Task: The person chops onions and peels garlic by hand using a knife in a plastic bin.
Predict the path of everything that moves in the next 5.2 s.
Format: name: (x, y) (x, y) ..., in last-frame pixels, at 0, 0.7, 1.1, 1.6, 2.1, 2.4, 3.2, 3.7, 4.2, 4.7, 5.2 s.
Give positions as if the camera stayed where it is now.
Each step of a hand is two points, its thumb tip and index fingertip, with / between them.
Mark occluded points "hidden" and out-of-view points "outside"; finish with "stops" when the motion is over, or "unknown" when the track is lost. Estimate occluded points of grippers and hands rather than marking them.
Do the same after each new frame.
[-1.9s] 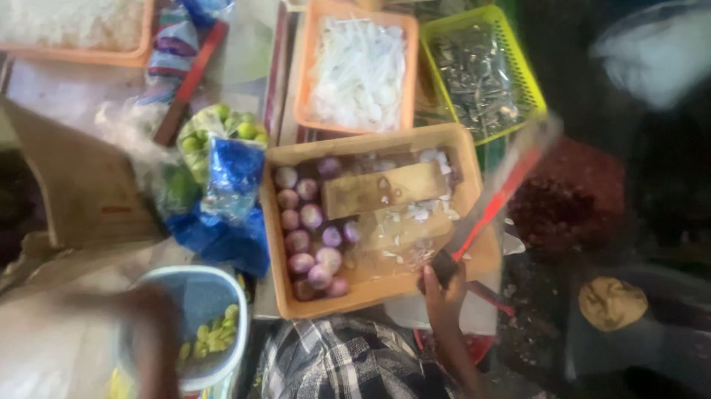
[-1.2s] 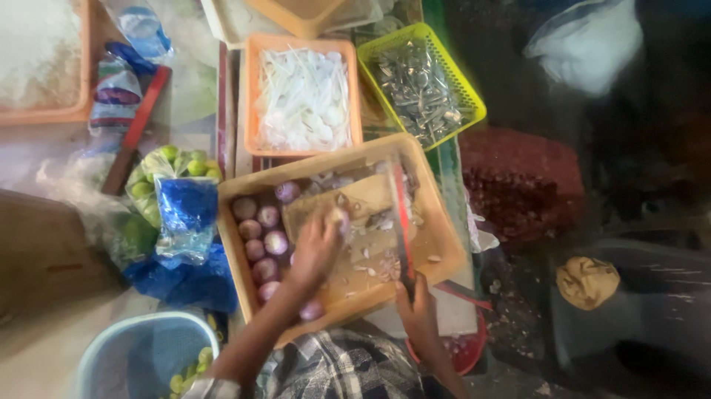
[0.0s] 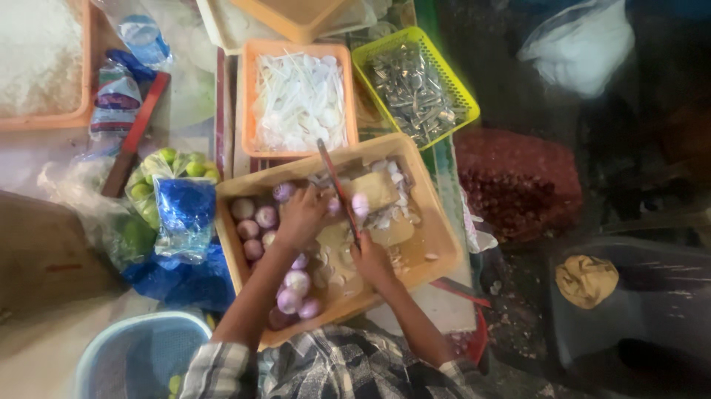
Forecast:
long knife with red and dark blade: (342, 197) (339, 204) (337, 196) (332, 182) (323, 185) (321, 175) (327, 184) (327, 188) (334, 187) (336, 191) (330, 185)
left hand: (330, 212)/(330, 191) (330, 206)/(338, 198) (334, 211)/(337, 200) (333, 209)/(336, 206) (332, 215)/(336, 210) (330, 214)/(334, 206) (335, 218)/(340, 208) stops
right hand: (352, 246)/(360, 235) (352, 241)/(359, 236) (353, 238)/(359, 234) (353, 235)/(358, 217) (346, 234)/(350, 223) (346, 231)/(353, 214) (350, 238)/(353, 217) (346, 236)/(354, 217) (352, 241)/(358, 223) (341, 236)/(349, 225) (341, 239)/(350, 220)

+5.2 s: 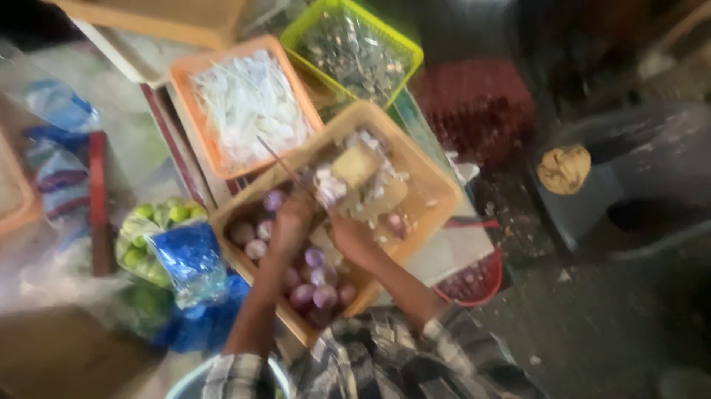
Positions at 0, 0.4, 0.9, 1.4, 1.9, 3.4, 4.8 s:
long knife with red and dark blade: (300, 182) (326, 195) (365, 168) (296, 183) (293, 182) stops
purple onion half: (396, 224) (396, 224) (366, 217) (310, 206) (302, 203) (304, 203) (299, 201)
left hand: (318, 212)/(318, 203) (340, 250)/(341, 239) (365, 228)/(362, 221) (304, 202)/(308, 192) (307, 206)/(311, 196) (311, 219)/(312, 206) (303, 216)/(307, 208)
right hand: (331, 228)/(332, 208) (352, 231)/(353, 215) (384, 212)/(390, 190) (327, 216)/(329, 203) (331, 219)/(332, 203) (332, 221)/(332, 205) (327, 225)/(330, 210)

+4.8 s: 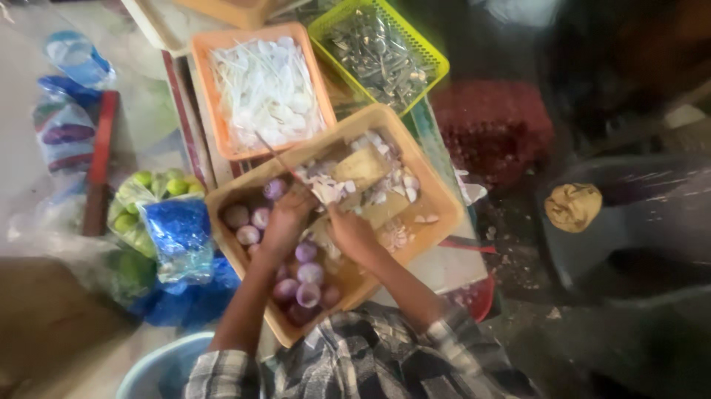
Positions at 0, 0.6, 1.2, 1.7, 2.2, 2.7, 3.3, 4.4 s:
long knife with red and dark blade: (298, 177) (298, 182) (295, 180) (321, 196) (402, 173) (348, 194) (319, 205) (357, 187)
peeled purple onion: (235, 216) (235, 216) (235, 216) (235, 216) (234, 215) (307, 200) stops
left hand: (309, 212)/(314, 204) (308, 216)/(315, 206) (309, 214)/(315, 201) (244, 213)/(241, 202) (246, 213)/(244, 211) (305, 214)/(307, 195) (316, 218)/(317, 204) (349, 230)/(373, 229)
right hand: (330, 225)/(335, 211) (329, 225)/(333, 214) (326, 228)/(331, 216) (341, 238)/(347, 227) (397, 225)/(408, 218) (359, 243)/(369, 236) (349, 258)/(357, 247) (376, 253)/(378, 261)

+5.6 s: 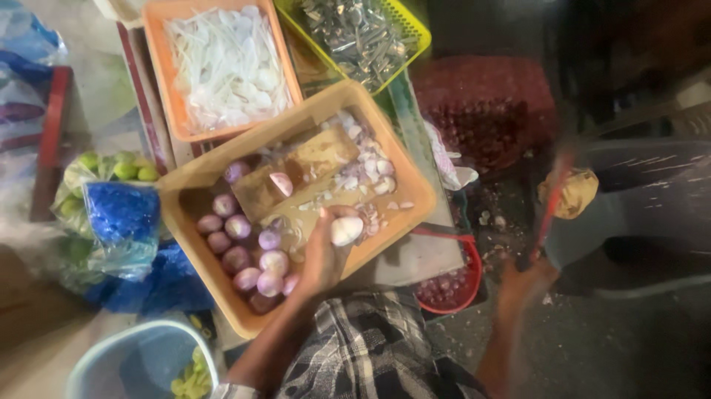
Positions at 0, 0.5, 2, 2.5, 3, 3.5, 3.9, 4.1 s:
long knife with red and dark blade: (551, 211) (355, 182) (326, 164) (352, 152) (396, 187) (438, 213) (294, 164) (282, 161)
peeled purple onion: (281, 183) (281, 183) (319, 221) (340, 227) (347, 220) (285, 184) (288, 191) (286, 185)
pale onion half: (345, 229) (351, 244) hidden hidden hidden (311, 256) stops
left hand: (322, 209)/(352, 215) (331, 222)/(359, 221) (291, 201)/(323, 206) (319, 217)/(351, 213) (362, 231)/(357, 213) (284, 197)/(281, 175) (280, 197)/(296, 186) (285, 199)/(290, 192)
right hand: (505, 252)/(540, 250) (361, 258)/(363, 261) (350, 244)/(357, 232) (346, 237)/(348, 233) (392, 246)/(391, 238) (430, 258)/(446, 243) (325, 213)/(330, 205) (310, 208)/(314, 195)

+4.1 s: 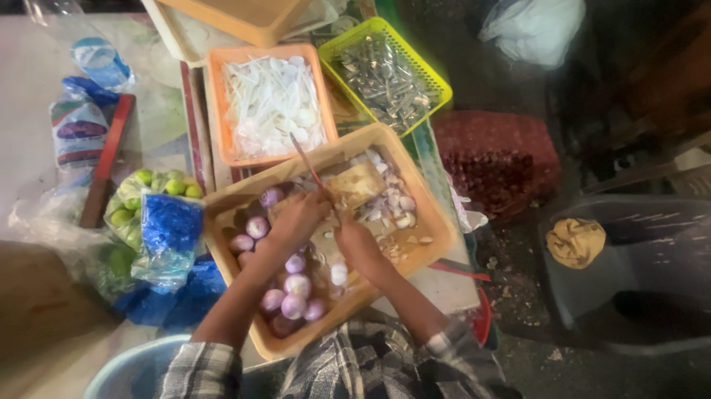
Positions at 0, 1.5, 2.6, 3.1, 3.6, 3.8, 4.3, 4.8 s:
long knife with red and dark blade: (318, 183) (310, 183) (303, 183) (298, 189) (297, 189) (297, 187) (312, 188) (402, 192)
pale onion half: (339, 274) (339, 274) (339, 274) (339, 274) (339, 274) (339, 274) (339, 274) (341, 232)
left hand: (323, 216)/(328, 210) (318, 220)/(326, 210) (315, 220)/(319, 209) (311, 226)/(313, 219) (309, 226)/(317, 217) (306, 227)/(317, 215) (306, 237)/(315, 223) (348, 251)/(344, 236)
right hand: (339, 229)/(344, 218) (335, 230)/(340, 220) (331, 231)/(334, 212) (329, 236)/(336, 210) (327, 236)/(332, 224) (328, 237)/(333, 225) (336, 234)/(341, 225) (401, 238)/(408, 230)

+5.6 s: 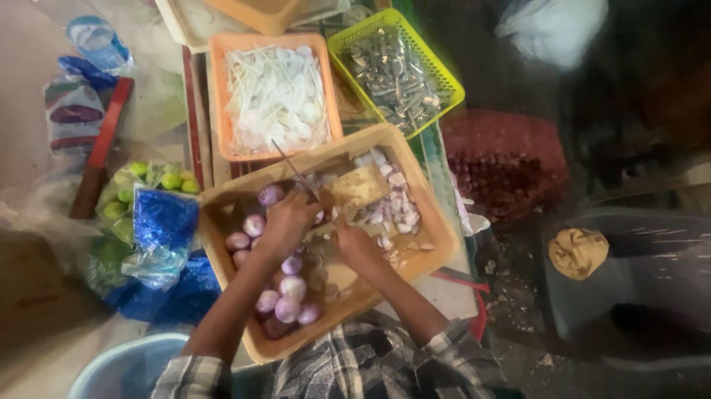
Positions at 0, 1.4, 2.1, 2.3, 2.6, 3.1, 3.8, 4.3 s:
long knife with red and dark blade: (307, 185) (299, 177) (295, 181) (295, 181) (295, 181) (297, 187) (290, 186) (297, 184)
left hand: (312, 216)/(321, 206) (309, 218)/(317, 208) (312, 220)/(315, 214) (310, 216)/(313, 209) (310, 214)/(314, 205) (313, 224)/(314, 216) (307, 226)/(309, 219) (306, 227)/(312, 212)
right hand: (334, 233)/(342, 206) (330, 228)/(338, 221) (328, 235)/(335, 219) (329, 229)/(333, 215) (329, 222)/(332, 231) (330, 235)/(336, 222) stops

